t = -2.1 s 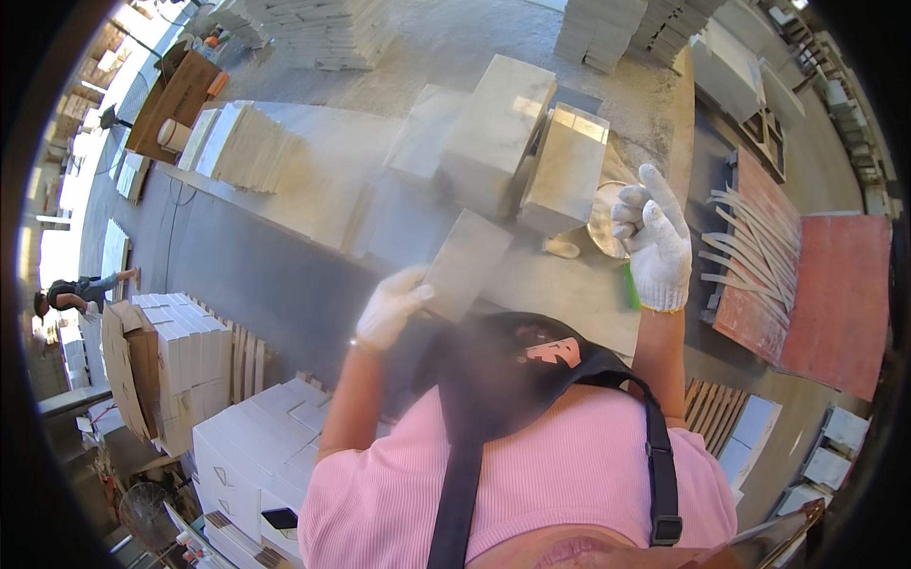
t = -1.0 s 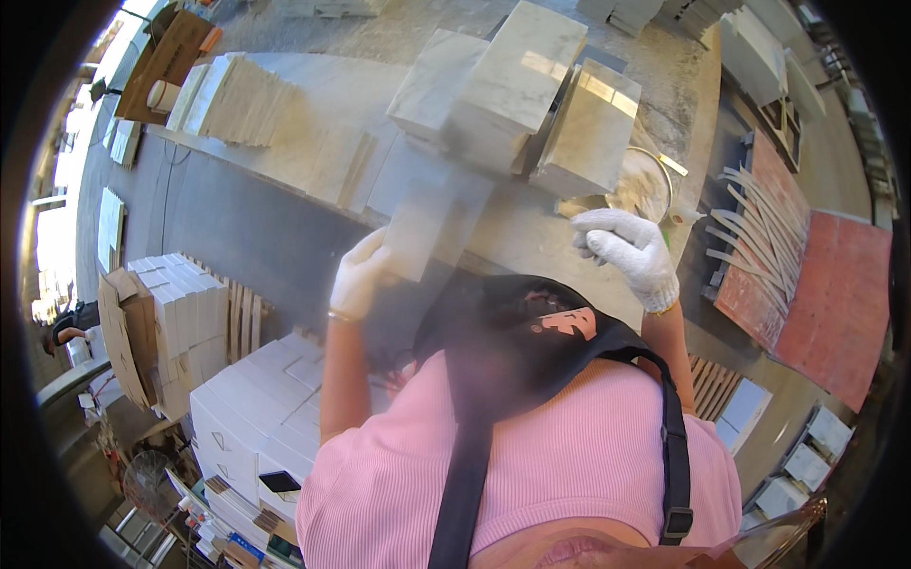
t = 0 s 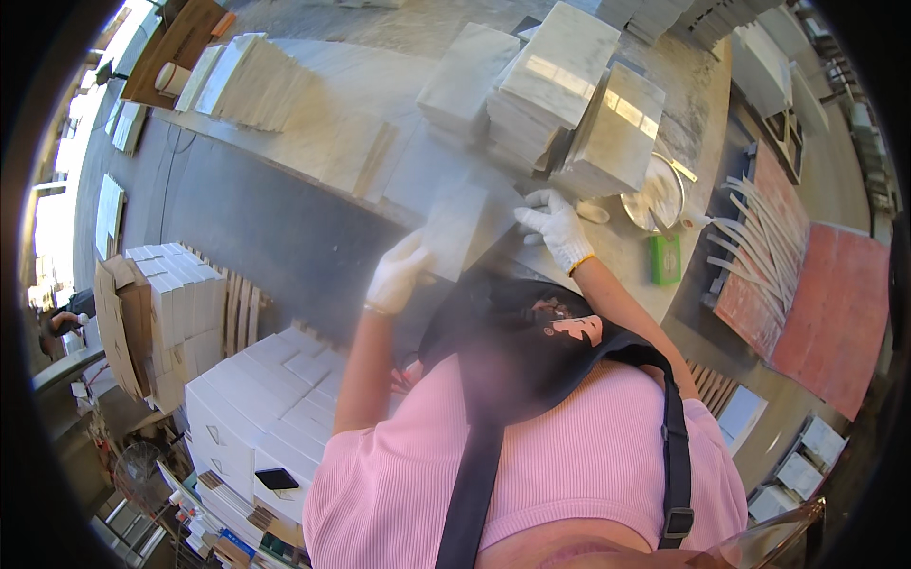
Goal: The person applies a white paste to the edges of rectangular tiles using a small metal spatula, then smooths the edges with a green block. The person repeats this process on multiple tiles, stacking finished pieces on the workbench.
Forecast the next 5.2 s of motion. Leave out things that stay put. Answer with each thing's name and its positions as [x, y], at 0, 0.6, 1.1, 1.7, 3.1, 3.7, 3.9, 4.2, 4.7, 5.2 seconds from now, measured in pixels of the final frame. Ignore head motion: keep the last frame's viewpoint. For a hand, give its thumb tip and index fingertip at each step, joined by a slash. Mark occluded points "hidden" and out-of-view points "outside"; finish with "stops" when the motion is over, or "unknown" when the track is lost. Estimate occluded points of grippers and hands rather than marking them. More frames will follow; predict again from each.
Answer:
pale grey marble tile: [455, 228] [462, 215] [471, 208] stops
grey veined marble tile: [515, 245] [540, 241] [606, 233] [603, 241] [615, 251] [619, 245] [612, 244] [605, 241] [605, 234] [625, 226]
small metal spatula: [655, 219] [655, 219] [655, 219] [655, 219] [666, 226] [656, 212] [654, 212] [646, 209] [661, 213] [683, 213]
left hand: [429, 248]/[431, 232] [433, 227]/[436, 209] [458, 235]/[435, 203] [471, 236]/[452, 181] [589, 221]/[587, 218] [619, 231]/[618, 218] [613, 231]/[608, 214] [607, 228]/[602, 213] [606, 221]/[597, 211] [626, 215]/[619, 205]
right hand: [517, 211]/[523, 195] [574, 247]/[573, 222] [632, 250]/[639, 230] [620, 257]/[630, 238] [654, 229]/[665, 215] [663, 224]/[661, 215] [668, 226]/[666, 217] [659, 221]/[657, 213] [673, 227]/[669, 217] [696, 230]/[692, 218]

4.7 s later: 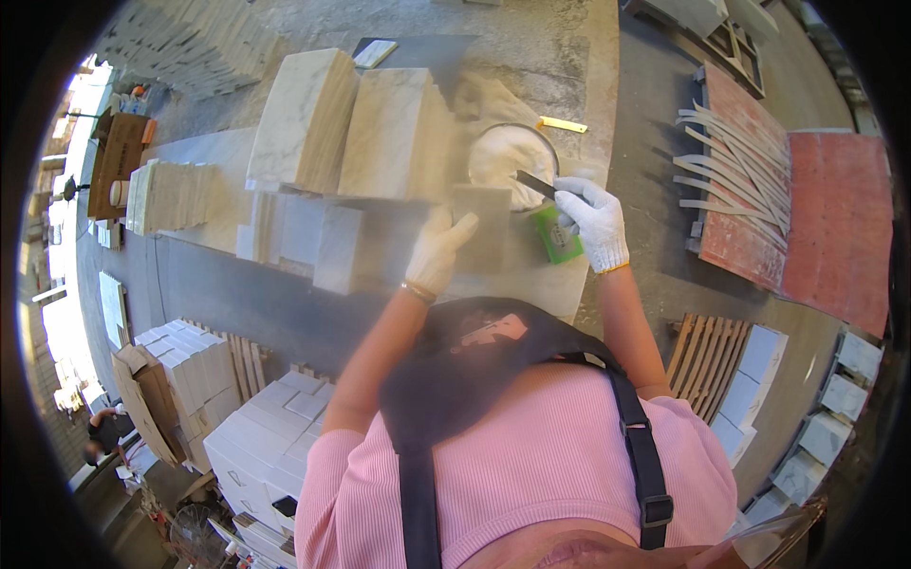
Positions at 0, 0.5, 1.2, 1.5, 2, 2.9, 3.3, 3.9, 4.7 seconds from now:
grey veined marble tile: [480, 229] [496, 215] [496, 199] [497, 194] [498, 187] [507, 189] [504, 190] [502, 191] [491, 190]
small metal spatula: [538, 185] [550, 179] [553, 170] [554, 166] [560, 155] [531, 154] [524, 156] [545, 163] [537, 201]
left hand: [472, 216]/[472, 206] [489, 204]/[490, 192] [491, 190]/[486, 175] [493, 186]/[488, 173] [492, 182]/[488, 167] [498, 191]/[493, 169] [496, 193]/[491, 171] [495, 197]/[488, 177] [485, 189]/[478, 169]
right hand: [560, 195]/[558, 184] [577, 192]/[572, 179] [581, 186]/[578, 170] [583, 183]/[579, 167] [598, 175]/[594, 157] [567, 165]/[559, 154] [562, 168]/[554, 154] [572, 176]/[567, 165] [581, 189]/[598, 168]

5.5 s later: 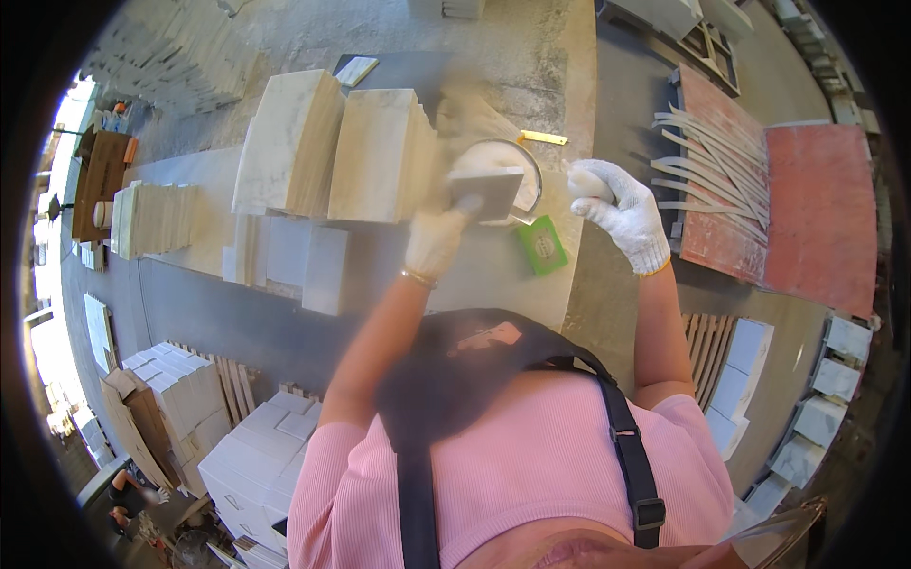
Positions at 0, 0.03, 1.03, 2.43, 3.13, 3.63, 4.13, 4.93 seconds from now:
grey veined marble tile: [484, 195] [484, 196] [493, 197] [492, 198] [492, 199] [491, 198] [493, 199] [475, 231]
small white squeeze bottle: [588, 184] [586, 183] [580, 186] [596, 175] [578, 188] [576, 187] [602, 169] [575, 191]
left hand: [478, 198]/[468, 180] [477, 198]/[468, 180] [480, 203]/[472, 186] [484, 204]/[473, 185] [484, 205]/[475, 186] [483, 205]/[472, 188] [483, 203]/[472, 186] [470, 213]/[472, 203]
right hand: [572, 211]/[575, 168] [573, 211]/[575, 169] [578, 208]/[573, 180] [584, 204]/[583, 167] [575, 205]/[571, 181] [569, 211]/[570, 177] [589, 191]/[589, 161] [564, 195]/[569, 183]

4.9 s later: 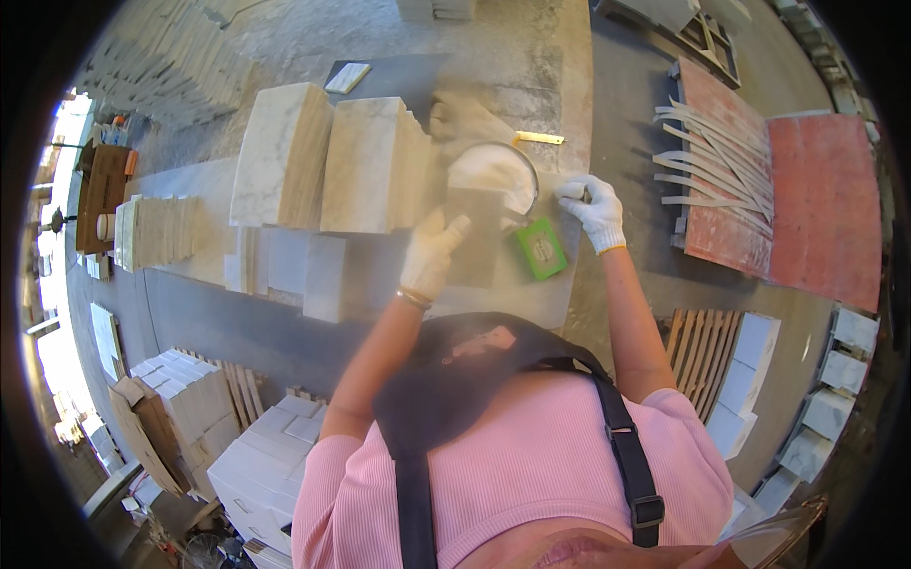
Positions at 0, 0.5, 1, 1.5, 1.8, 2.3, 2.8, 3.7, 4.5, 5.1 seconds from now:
grey veined marble tile: [473, 236] [469, 241] [460, 240] [461, 235] [464, 234] [468, 224] [465, 241] [469, 227] [389, 201] [387, 170]
small metal spatula: [515, 220] [515, 220] [519, 194] [517, 194] [514, 196] [520, 197] [520, 201] [521, 194] [522, 208] [527, 177]
left hand: [467, 218]/[469, 207] [460, 223]/[462, 222] [456, 226]/[452, 228] [460, 224]/[451, 226] [462, 222]/[451, 216] [467, 223]/[456, 205] [461, 222]/[461, 217] [465, 224]/[455, 209] [402, 176]/[410, 134] [395, 172]/[384, 131]
right hand: [563, 196]/[568, 183] [559, 210]/[563, 198] [534, 200]/[533, 190] [531, 201]/[527, 191] [531, 202]/[527, 190] [535, 205]/[535, 197] [534, 206]/[533, 197] [540, 205]/[538, 192] [546, 214]/[542, 196] [556, 176]/[549, 169]

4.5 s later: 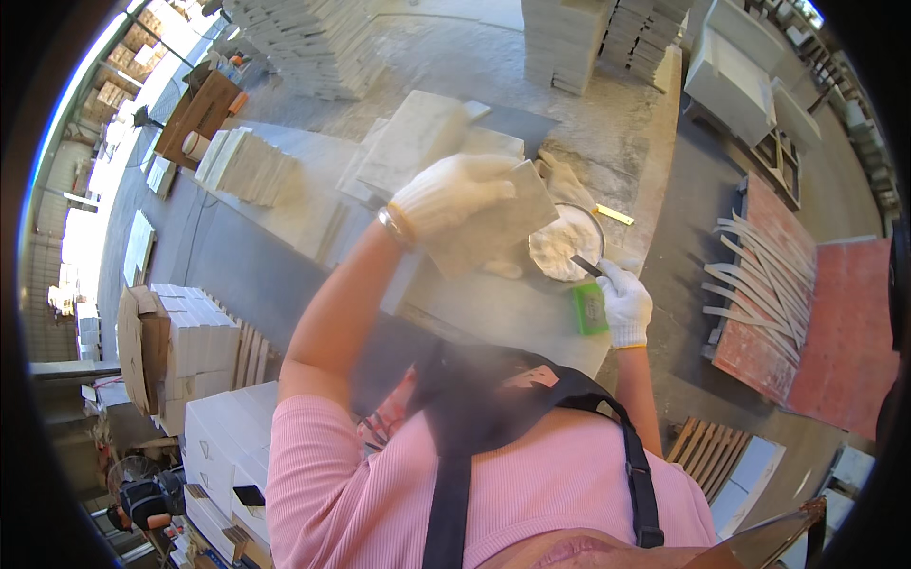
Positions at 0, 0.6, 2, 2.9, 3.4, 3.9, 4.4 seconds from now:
grey veined marble tile: [491, 218] [494, 195] [496, 209] [492, 196] stops
small metal spatula: [588, 266] [605, 234] [528, 189] [507, 229] [473, 289] [576, 264] [591, 258]
left hand: [509, 200]/[521, 172] [500, 198]/[500, 164] [501, 239]/[491, 179] [501, 239]/[490, 179] [496, 307]/[490, 291] [480, 274]/[465, 249] [500, 237]/[482, 170]
right hand: [603, 282]/[603, 265] [622, 246]/[618, 239] [559, 203]/[546, 186] [537, 238]/[530, 221] [505, 309]/[499, 264] [587, 299]/[589, 266] [602, 280]/[608, 261]

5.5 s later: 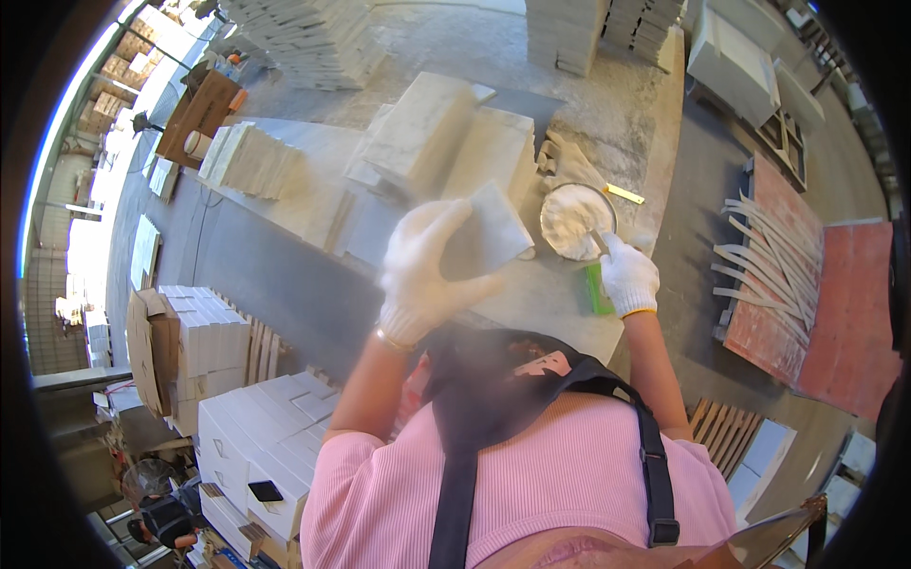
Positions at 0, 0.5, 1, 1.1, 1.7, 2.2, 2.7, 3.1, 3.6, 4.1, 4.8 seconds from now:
grey veined marble tile: [484, 235] [489, 225] [532, 286] [538, 286] [533, 294] [531, 289] [529, 291] [533, 293] [533, 292] [538, 293] [541, 294]
small metal spatula: [599, 242] [611, 224] [587, 271] [574, 275] [535, 274] [529, 280] [533, 289] [541, 296] [535, 292] [544, 290] [550, 289]
left hand: [489, 275]/[465, 209] [497, 289]/[449, 174] [545, 309]/[541, 242] [548, 311]/[544, 243] [543, 317]/[548, 248] [531, 287]/[546, 275] [552, 296]/[553, 284] [542, 300]/[551, 281] [548, 301]/[557, 284] [535, 299]/[553, 281] [533, 298]/[553, 278]
right hand: [604, 257]/[604, 237] [618, 250]/[618, 239] [593, 297]/[594, 280] [585, 299]/[586, 279] [555, 294]/[551, 273] [556, 289]/[544, 273] [563, 297]/[545, 283] [570, 310]/[555, 291] [563, 302]/[550, 283] [564, 310]/[559, 288] [567, 313]/[564, 289]

